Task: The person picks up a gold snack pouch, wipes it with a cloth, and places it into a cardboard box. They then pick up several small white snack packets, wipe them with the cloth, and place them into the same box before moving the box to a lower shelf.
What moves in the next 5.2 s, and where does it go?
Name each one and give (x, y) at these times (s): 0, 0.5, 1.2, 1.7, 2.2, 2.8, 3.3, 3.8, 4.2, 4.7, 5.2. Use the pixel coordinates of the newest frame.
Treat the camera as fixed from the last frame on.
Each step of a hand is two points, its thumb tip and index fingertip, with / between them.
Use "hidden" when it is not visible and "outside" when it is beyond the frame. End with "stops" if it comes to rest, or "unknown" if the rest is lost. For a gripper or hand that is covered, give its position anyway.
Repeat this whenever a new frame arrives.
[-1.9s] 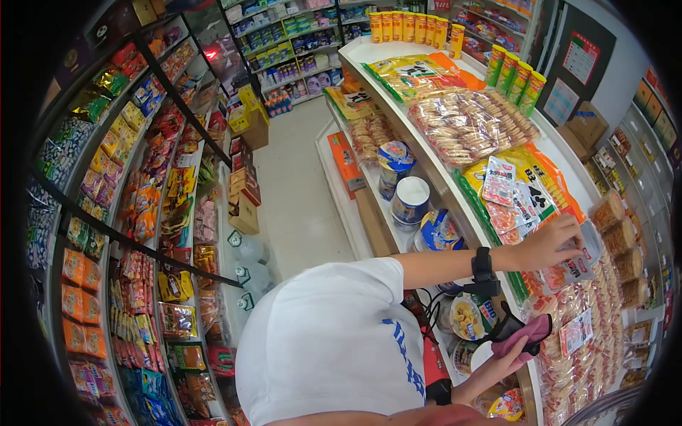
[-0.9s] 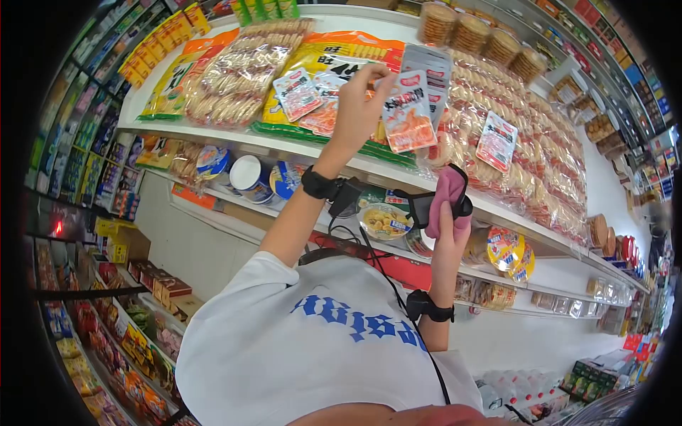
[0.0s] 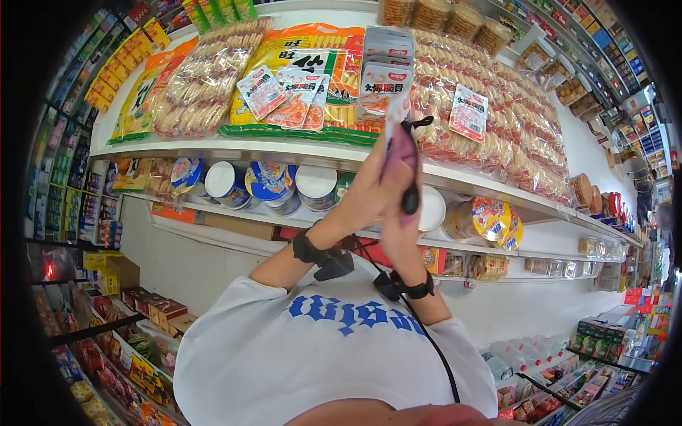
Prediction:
pink cloth with black trim: (403, 165) (376, 176) (441, 170) (401, 186) (395, 194) (403, 194) (417, 193) (423, 194) (449, 173) (418, 183) (415, 163)
white and orange snack packet: (396, 115) (409, 135) (432, 139) (371, 153) (385, 160) (283, 84) (287, 95) stops
white and orange snack packet: (384, 88) (384, 88) (384, 88) (384, 88) (384, 88) (384, 88) (384, 88) (392, 86) (418, 174) (398, 143) (400, 145)
left hand: (401, 163)/(408, 126) (343, 133)/(392, 128) (384, 148)/(372, 110) (369, 144)/(380, 137) (383, 160)/(381, 150) (269, 85)/(261, 71) (367, 73)/(364, 56) (376, 64)/(373, 57) (422, 152)/(419, 135) (393, 127)/(376, 90) (393, 139)/(419, 138)
right hand: (382, 182)/(407, 142) (363, 186)/(365, 139) (416, 181)/(431, 165) (389, 187)/(398, 161) (391, 189)/(399, 178) (397, 190)/(405, 183) (413, 192)/(419, 187) (422, 192)/(425, 184) (442, 177)/(440, 164) (406, 192)/(412, 159) (406, 172)/(428, 129)

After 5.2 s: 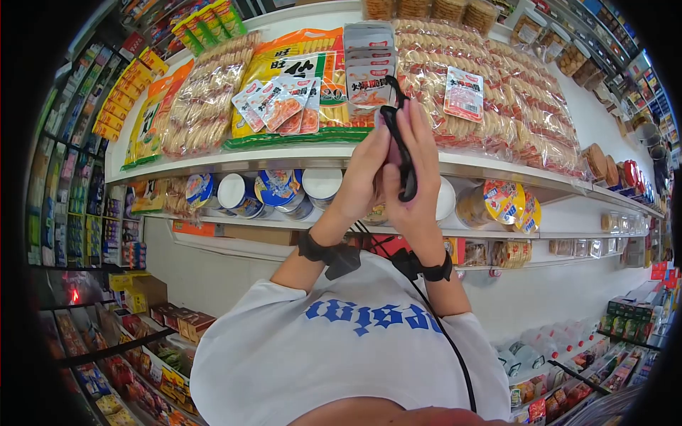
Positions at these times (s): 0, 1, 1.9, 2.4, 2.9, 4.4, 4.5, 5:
pink cloth with black trim: (399, 149) (415, 166) (398, 164) (424, 176) (438, 173) (455, 160) (428, 175) (420, 188)
white and orange snack packet: (380, 133) (382, 159) (356, 118) (377, 131) (257, 94) stops
white and orange snack packet: (370, 89) (370, 89) (370, 89) (370, 89) (370, 89) (402, 141) (403, 152) (377, 154)
left hand: (373, 129)/(403, 124) (376, 136)/(403, 129) (333, 117)/(346, 110) (378, 145)/(375, 128) (258, 96)/(244, 90) (390, 114)/(389, 97) (404, 129)/(400, 117) (369, 117)/(367, 105)
right hand: (391, 160)/(406, 113) (412, 161)/(429, 142) (398, 157)/(396, 146) (417, 158)/(419, 150) (433, 164)/(436, 154) (451, 163)/(442, 158) (407, 164)/(411, 155) (395, 178)/(401, 179)

